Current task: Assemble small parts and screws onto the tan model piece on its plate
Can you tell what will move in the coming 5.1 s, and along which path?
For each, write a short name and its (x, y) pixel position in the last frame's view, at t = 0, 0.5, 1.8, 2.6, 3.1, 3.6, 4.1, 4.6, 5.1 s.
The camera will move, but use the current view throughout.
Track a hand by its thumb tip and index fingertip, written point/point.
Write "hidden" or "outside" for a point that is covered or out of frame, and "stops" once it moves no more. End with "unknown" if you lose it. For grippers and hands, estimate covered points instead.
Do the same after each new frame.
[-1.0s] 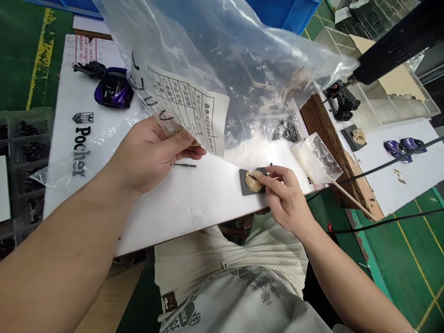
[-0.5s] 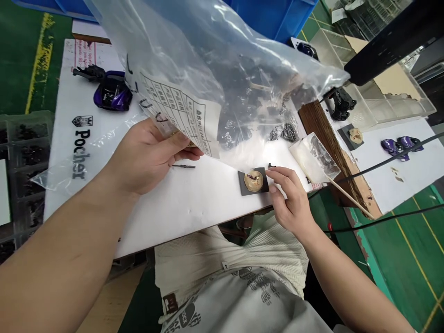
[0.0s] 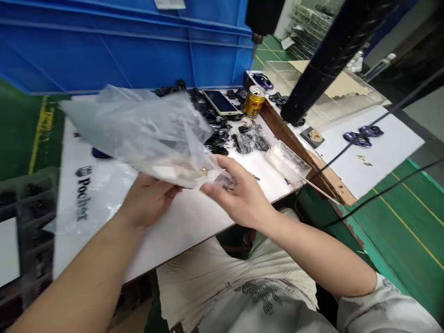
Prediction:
clear plastic bag with white label: (153, 137) (204, 120) (166, 132) (165, 131) (161, 131) (141, 120) (136, 116) (124, 117) (128, 118)
bunch of tiny gold parts: hidden hidden hidden hidden hidden (200, 173) (198, 187) stops
left hand: (191, 174)/(190, 168) (164, 170)/(175, 167) (178, 176)/(175, 161) (182, 176)/(180, 161) (157, 151)/(165, 153) (125, 139)/(141, 142) (122, 138)/(140, 142) (123, 139)/(135, 141) (129, 141)/(137, 141)
right hand: (202, 187)/(207, 157) (219, 153)/(222, 173) (179, 173)/(174, 177) unknown

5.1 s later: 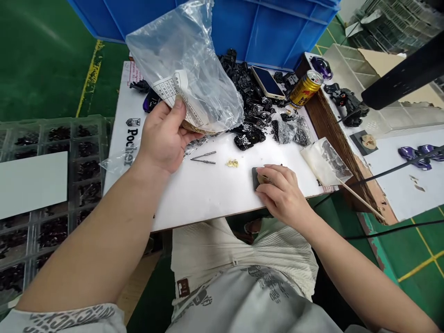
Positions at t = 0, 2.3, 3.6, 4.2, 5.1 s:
clear plastic bag with white label: (186, 72) (185, 26) stops
small black plastic part: hidden hidden (284, 168) (284, 168) (273, 175)
left hand: (188, 95)/(191, 98) outside (213, 132)/(214, 138) (242, 134)/(242, 130) (262, 190)/(271, 174)
right hand: (261, 190)/(257, 192) (286, 178)/(283, 169) (293, 239)/(290, 237) (294, 178)/(293, 171) (278, 176)/(276, 176)

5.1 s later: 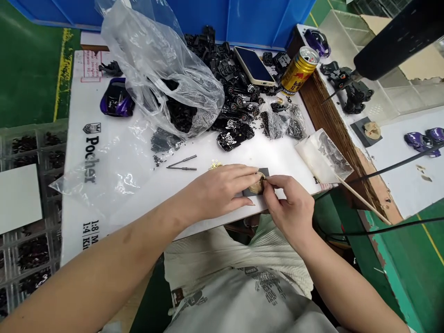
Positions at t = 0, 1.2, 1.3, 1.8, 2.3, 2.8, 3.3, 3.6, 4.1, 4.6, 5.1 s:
small black plastic part: (264, 179) (262, 182) (262, 180) (262, 181) (260, 181) (259, 182) (260, 182) (266, 178) (271, 167) (272, 191) (262, 187)
left hand: (251, 199)/(261, 180) (251, 201)/(261, 180) (252, 200)/(261, 179) (253, 197)/(261, 178) (253, 199)/(263, 180) (257, 200)/(262, 178) (257, 197)/(261, 176) (255, 197)/(263, 179) (250, 195)/(252, 167) (254, 200)/(256, 176) (253, 199)/(261, 186)
right hand: (268, 182)/(266, 183) (265, 185)/(264, 184) (266, 186)/(263, 184) (270, 189)/(261, 180) (266, 192)/(258, 181) (261, 192)/(256, 183) (261, 192)/(259, 185) (270, 185)/(267, 175) (274, 171)/(270, 168) (278, 195)/(274, 194) (267, 196)/(264, 189)

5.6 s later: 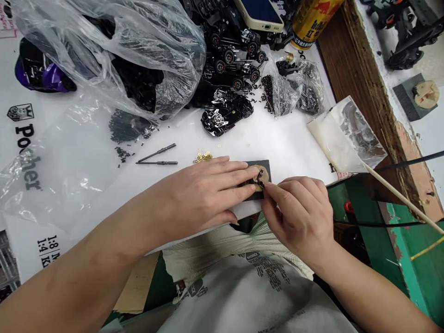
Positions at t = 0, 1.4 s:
left hand: (241, 212)/(257, 192) (242, 229)/(255, 188)
right hand: (267, 193)/(262, 189) (270, 201)/(270, 196)

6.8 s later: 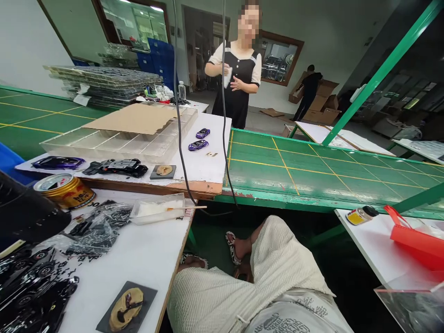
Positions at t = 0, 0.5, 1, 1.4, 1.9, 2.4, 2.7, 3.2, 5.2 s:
bunch of tiny black screws: hidden hidden hidden hidden hidden (106, 282) (105, 282) (116, 269) (116, 269)

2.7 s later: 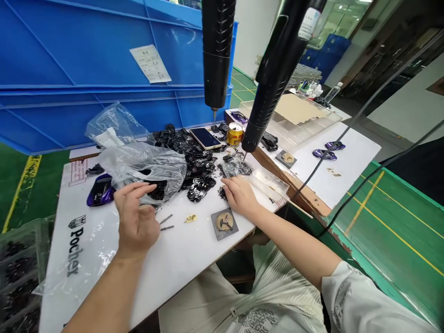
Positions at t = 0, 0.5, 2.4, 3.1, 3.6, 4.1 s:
black electric screwdriver: (279, 69) (279, 69) hidden hidden (267, 192) (260, 191)
left hand: (150, 206)/(159, 186) (166, 217)/(174, 193) (226, 262)/(233, 232) (228, 272)/(234, 232) (227, 277)/(235, 232) (227, 277)/(234, 230)

